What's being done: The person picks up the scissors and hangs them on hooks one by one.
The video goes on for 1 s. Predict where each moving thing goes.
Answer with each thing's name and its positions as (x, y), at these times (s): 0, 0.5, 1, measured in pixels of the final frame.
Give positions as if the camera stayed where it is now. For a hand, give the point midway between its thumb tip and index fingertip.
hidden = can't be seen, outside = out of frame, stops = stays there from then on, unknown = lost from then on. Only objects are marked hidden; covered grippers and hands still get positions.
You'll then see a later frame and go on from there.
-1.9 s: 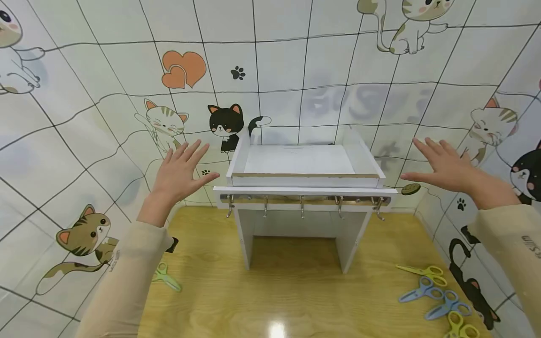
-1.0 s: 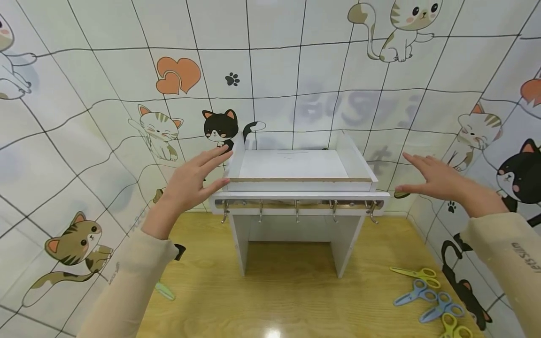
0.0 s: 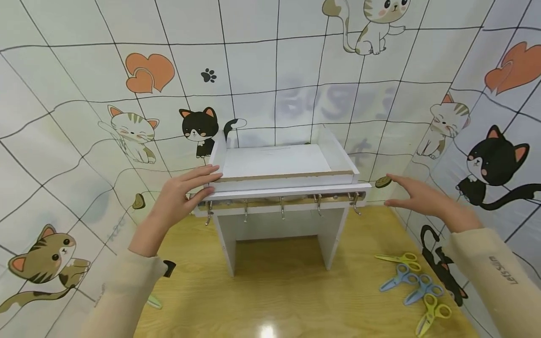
right hand: (389, 189) (395, 216) (408, 242)

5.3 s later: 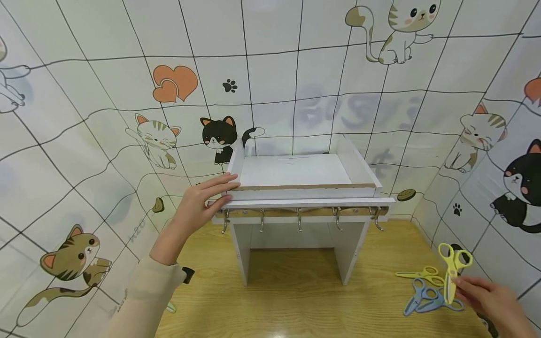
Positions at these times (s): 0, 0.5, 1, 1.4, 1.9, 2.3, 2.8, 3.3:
yellow scissors: (452, 269) (440, 249) (428, 238) (406, 237) (382, 245) (376, 246) (371, 246) (371, 242)
right hand: (457, 282) (447, 258) (435, 248) (413, 249) (392, 256) (385, 257) (380, 256) (380, 252)

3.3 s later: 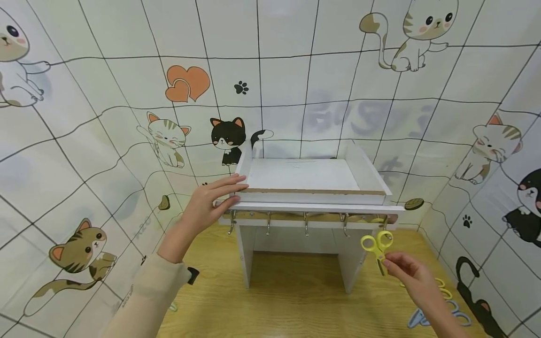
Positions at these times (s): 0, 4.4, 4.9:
blue scissors: (449, 316) (435, 243) (421, 233)
right hand: (387, 260) (438, 252) (424, 245)

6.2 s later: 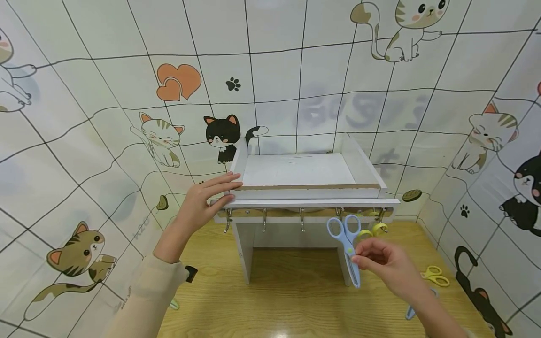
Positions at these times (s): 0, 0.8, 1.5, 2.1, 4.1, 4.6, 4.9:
blue scissors: (348, 247) (338, 251) (333, 238) stops
blue scissors: (413, 309) (413, 309) (413, 309) (413, 309) (416, 302) (420, 304) (418, 292)
right hand: (357, 259) (348, 263) (362, 274) (396, 287) (422, 311) (428, 312) unknown

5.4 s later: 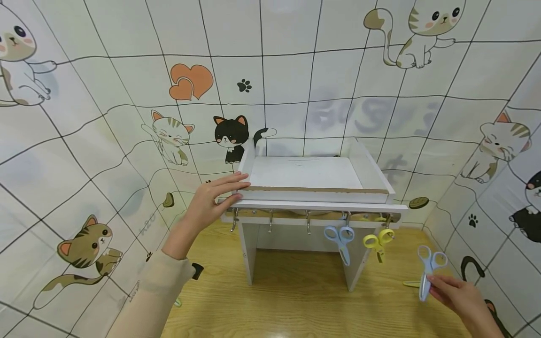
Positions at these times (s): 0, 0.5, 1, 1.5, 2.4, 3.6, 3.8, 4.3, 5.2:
blue scissors: (428, 270) (433, 247) (410, 241) (334, 252) (306, 247) (304, 241) stops
yellow scissors: (413, 284) (413, 284) (413, 284) (413, 284) (413, 284) (413, 284) (413, 284) (413, 284) (434, 281)
right hand: (430, 278) (436, 256) (412, 252) (342, 261) (321, 268) (406, 279) (416, 282) (421, 292) (415, 289)

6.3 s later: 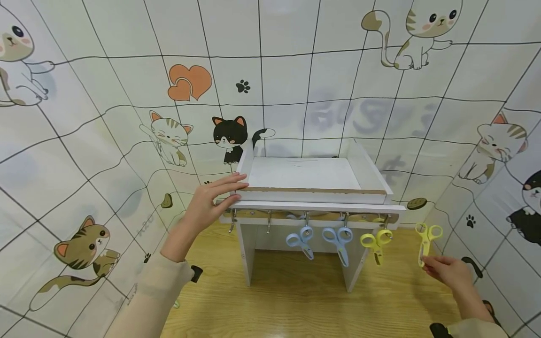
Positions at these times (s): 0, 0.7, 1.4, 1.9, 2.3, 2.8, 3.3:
yellow scissors: (426, 242) (432, 184) (370, 189) (299, 229) (273, 248) (273, 250) (271, 245)
right hand: (425, 256) (433, 211) (377, 223) (316, 259) (291, 274) (293, 273) (328, 242)

